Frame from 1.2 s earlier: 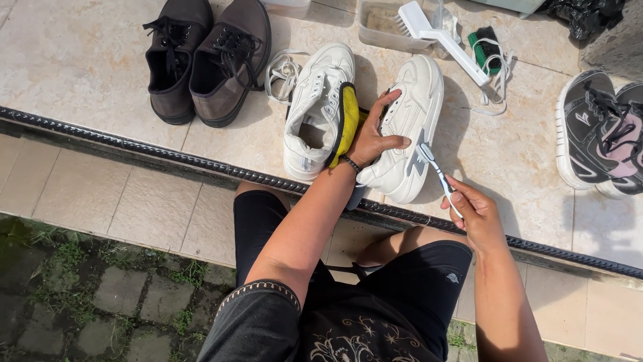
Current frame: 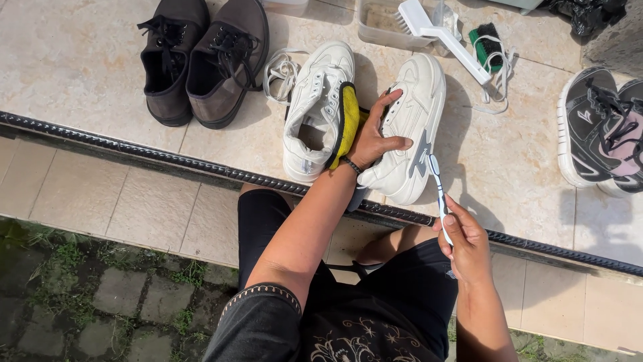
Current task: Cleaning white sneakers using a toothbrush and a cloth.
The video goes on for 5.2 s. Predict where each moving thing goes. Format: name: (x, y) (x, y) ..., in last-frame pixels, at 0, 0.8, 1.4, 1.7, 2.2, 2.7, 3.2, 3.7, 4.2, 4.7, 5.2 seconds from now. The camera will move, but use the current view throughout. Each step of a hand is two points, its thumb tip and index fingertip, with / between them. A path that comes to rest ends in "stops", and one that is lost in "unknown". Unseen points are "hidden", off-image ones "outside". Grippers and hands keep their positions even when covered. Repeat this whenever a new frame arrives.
white and blue toothbrush: (441, 196) (445, 161) (453, 100) (446, 157) (453, 96) (444, 175) (439, 188) (444, 158) (443, 164) (442, 173) (443, 185)
right hand: (449, 217)/(448, 197) (451, 180)/(452, 161) (461, 119)/(458, 100) (456, 176)/(453, 156) (465, 120)/(461, 100) (455, 195)/(452, 176) (448, 210)/(445, 190) (452, 179)/(450, 160) (453, 182)/(449, 164) (455, 189)/(450, 173) (454, 201)/(448, 186)

